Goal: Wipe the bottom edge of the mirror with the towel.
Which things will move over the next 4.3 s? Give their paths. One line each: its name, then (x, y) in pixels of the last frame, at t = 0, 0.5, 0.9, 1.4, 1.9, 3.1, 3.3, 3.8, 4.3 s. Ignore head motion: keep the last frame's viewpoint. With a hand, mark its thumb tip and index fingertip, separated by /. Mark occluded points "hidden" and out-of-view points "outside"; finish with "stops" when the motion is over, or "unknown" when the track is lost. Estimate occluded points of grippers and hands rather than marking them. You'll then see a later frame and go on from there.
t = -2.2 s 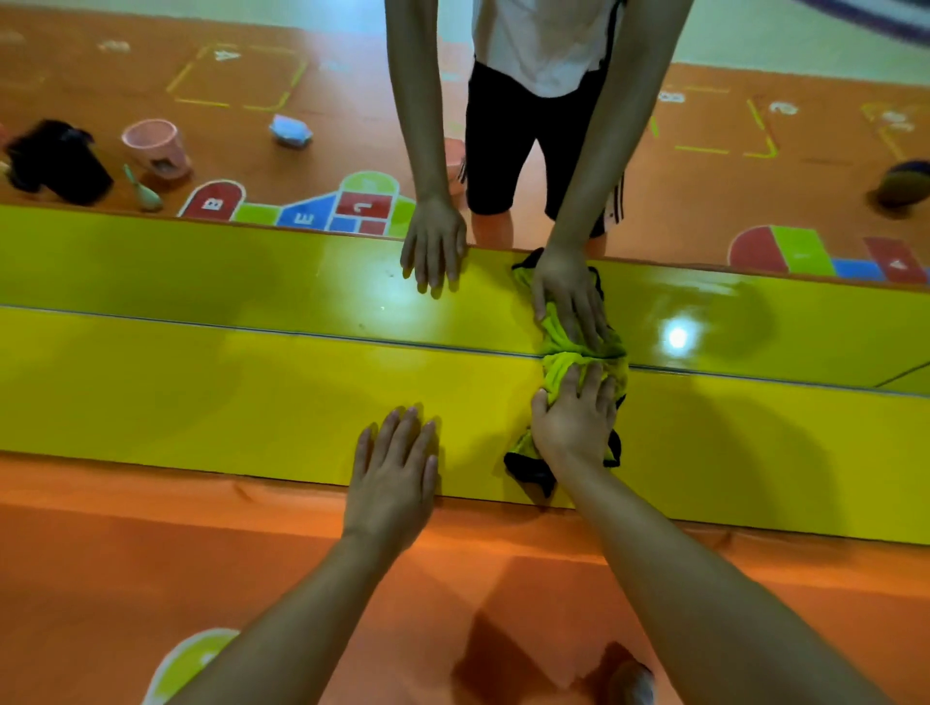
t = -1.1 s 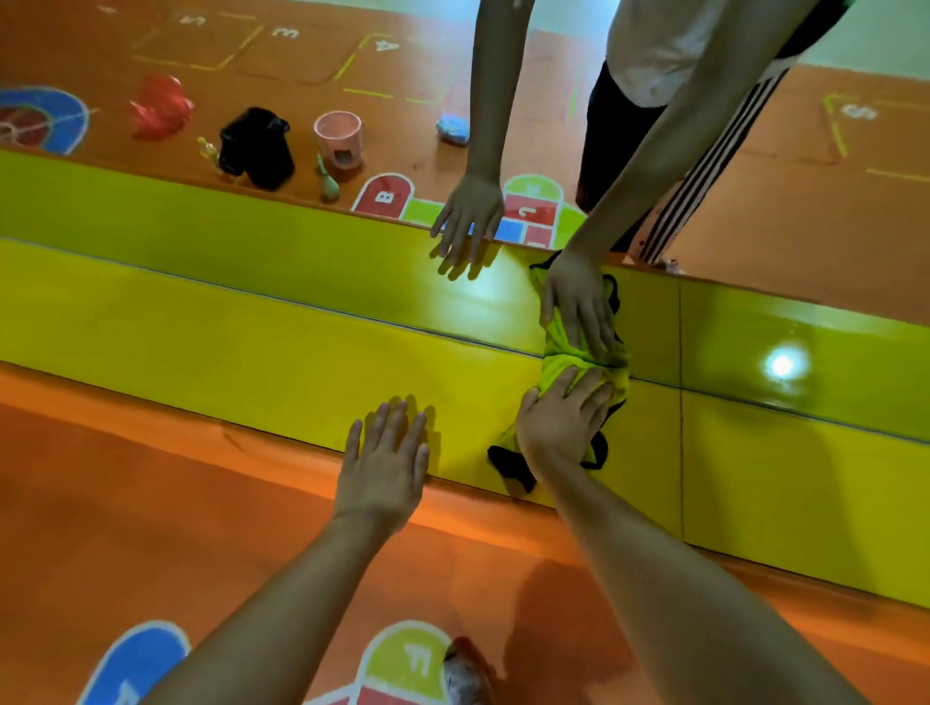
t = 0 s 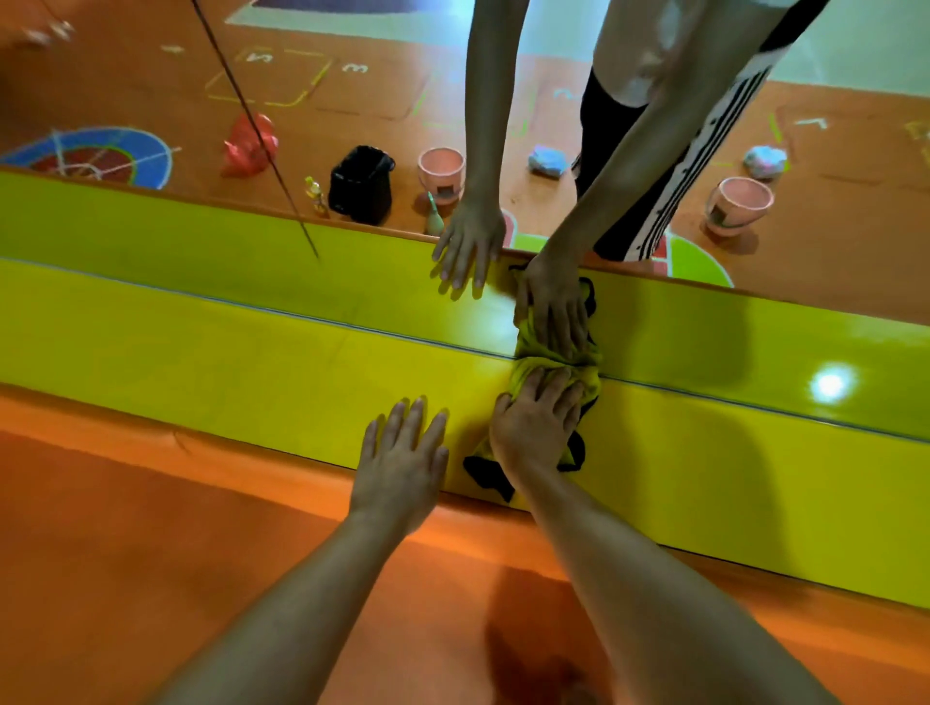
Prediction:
yellow towel with black trim: (535, 426) (369, 396) (247, 370) (101, 337) outside outside outside outside outside
left hand: (432, 450)/(432, 420) (290, 393)/(305, 370) (146, 375)/(166, 359) outside outside outside outside outside outside
right hand: (501, 396)/(537, 372) (337, 383)/(371, 351) (214, 359)/(249, 328) (69, 319)/(109, 291) outside outside outside outside outside

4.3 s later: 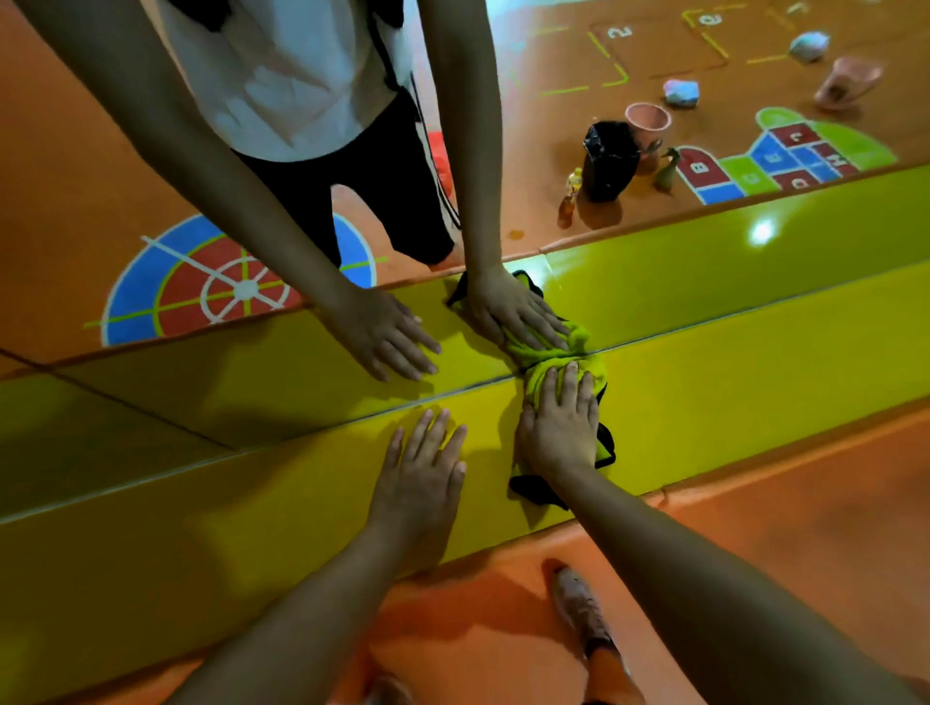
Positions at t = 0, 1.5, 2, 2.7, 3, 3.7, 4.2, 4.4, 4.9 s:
yellow towel with black trim: (562, 432) outside outside outside outside outside outside outside outside
left hand: (455, 465)/(455, 432) outside outside outside outside outside outside outside outside
right hand: (527, 406)/(556, 367) outside outside outside outside outside outside outside outside

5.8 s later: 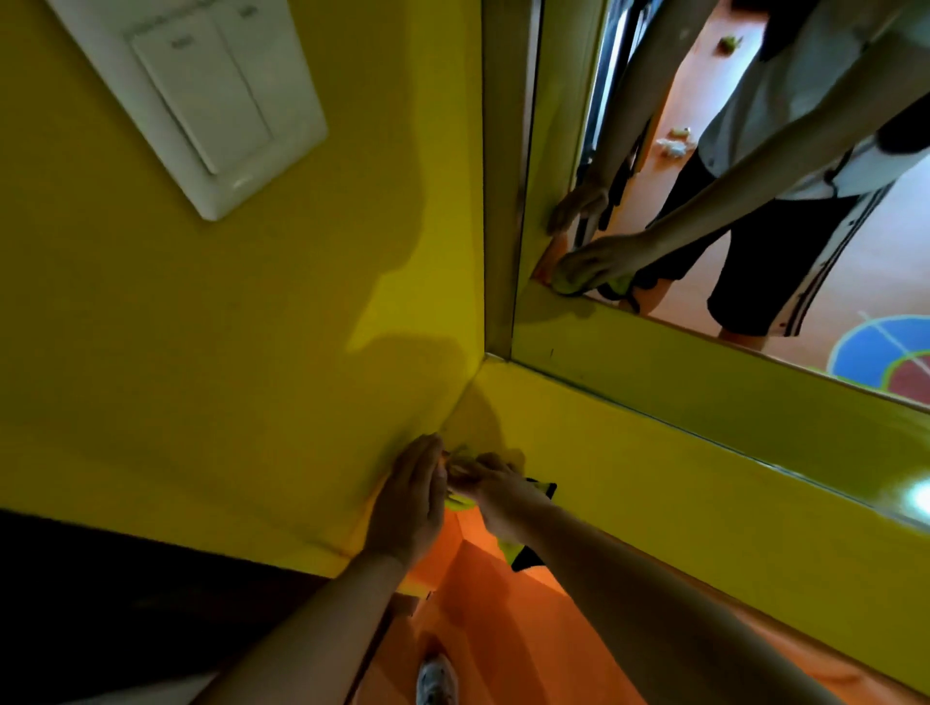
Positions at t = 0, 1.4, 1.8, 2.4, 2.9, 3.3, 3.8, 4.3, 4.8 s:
yellow towel with black trim: (498, 504) hidden hidden hidden hidden hidden hidden outside (540, 209)

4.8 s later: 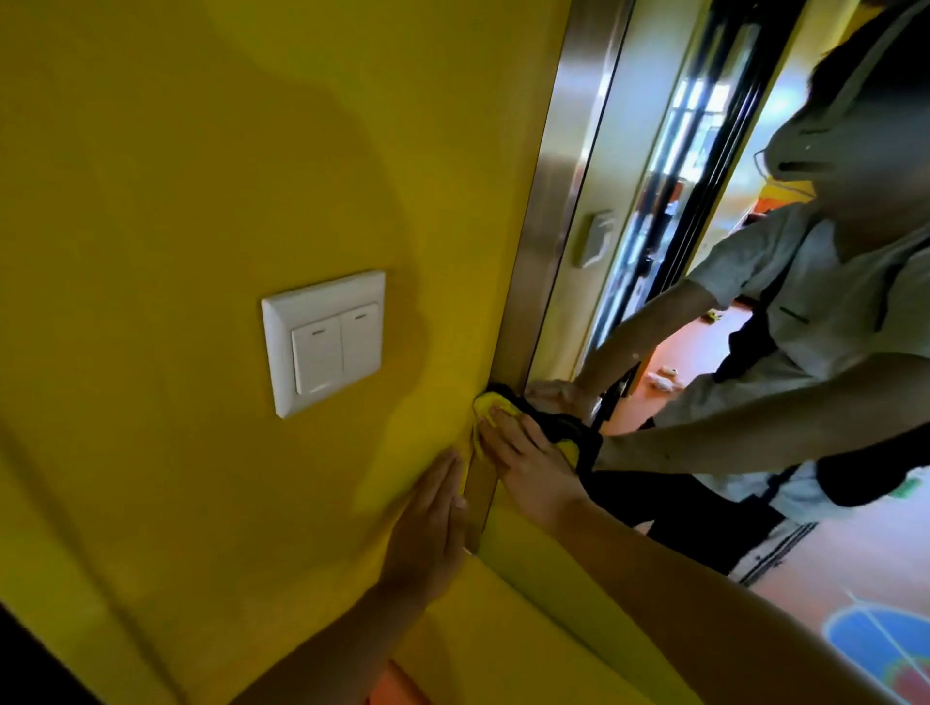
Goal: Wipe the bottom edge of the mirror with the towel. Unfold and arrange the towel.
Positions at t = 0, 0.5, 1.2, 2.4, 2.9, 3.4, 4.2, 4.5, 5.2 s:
yellow towel with black trim: (523, 439) (486, 555) outside outside outside outside outside outside outside
left hand: (460, 493)/(460, 454) (445, 581)/(443, 551) (444, 655)/(443, 630) outside outside outside/(631, 661) (682, 654)/(670, 690) outside outside
right hand: (505, 465)/(491, 435) (458, 586)/(449, 580) (472, 692)/(473, 648) outside outside outside outside outside outside

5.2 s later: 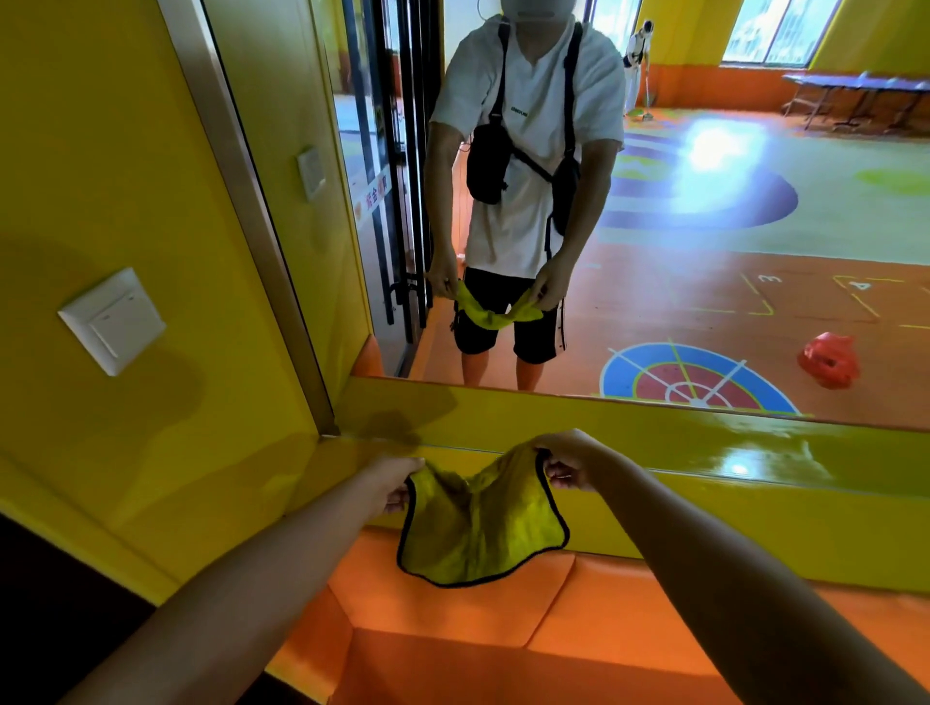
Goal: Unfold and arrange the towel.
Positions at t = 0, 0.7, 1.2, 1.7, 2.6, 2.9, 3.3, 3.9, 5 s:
yellow towel with black trim: (480, 520) (462, 485) (466, 453) (471, 466) (503, 456) (516, 457) (538, 464) (526, 481) (441, 493)
left hand: (424, 465)/(420, 476) (376, 457)/(378, 467) (441, 411)/(441, 403) (464, 423)/(461, 411) (472, 476)/(481, 465) (481, 474)/(492, 459) (503, 477)/(514, 462) (474, 450)/(479, 441) (420, 524)/(420, 521)
right hand: (534, 450)/(539, 457) (550, 437)/(551, 448) (497, 413)/(486, 412) (479, 414)/(482, 388) (518, 423)/(519, 412) (535, 422)/(532, 413) (560, 431)/(554, 423) (567, 448)/(573, 446) (450, 521)/(452, 498)

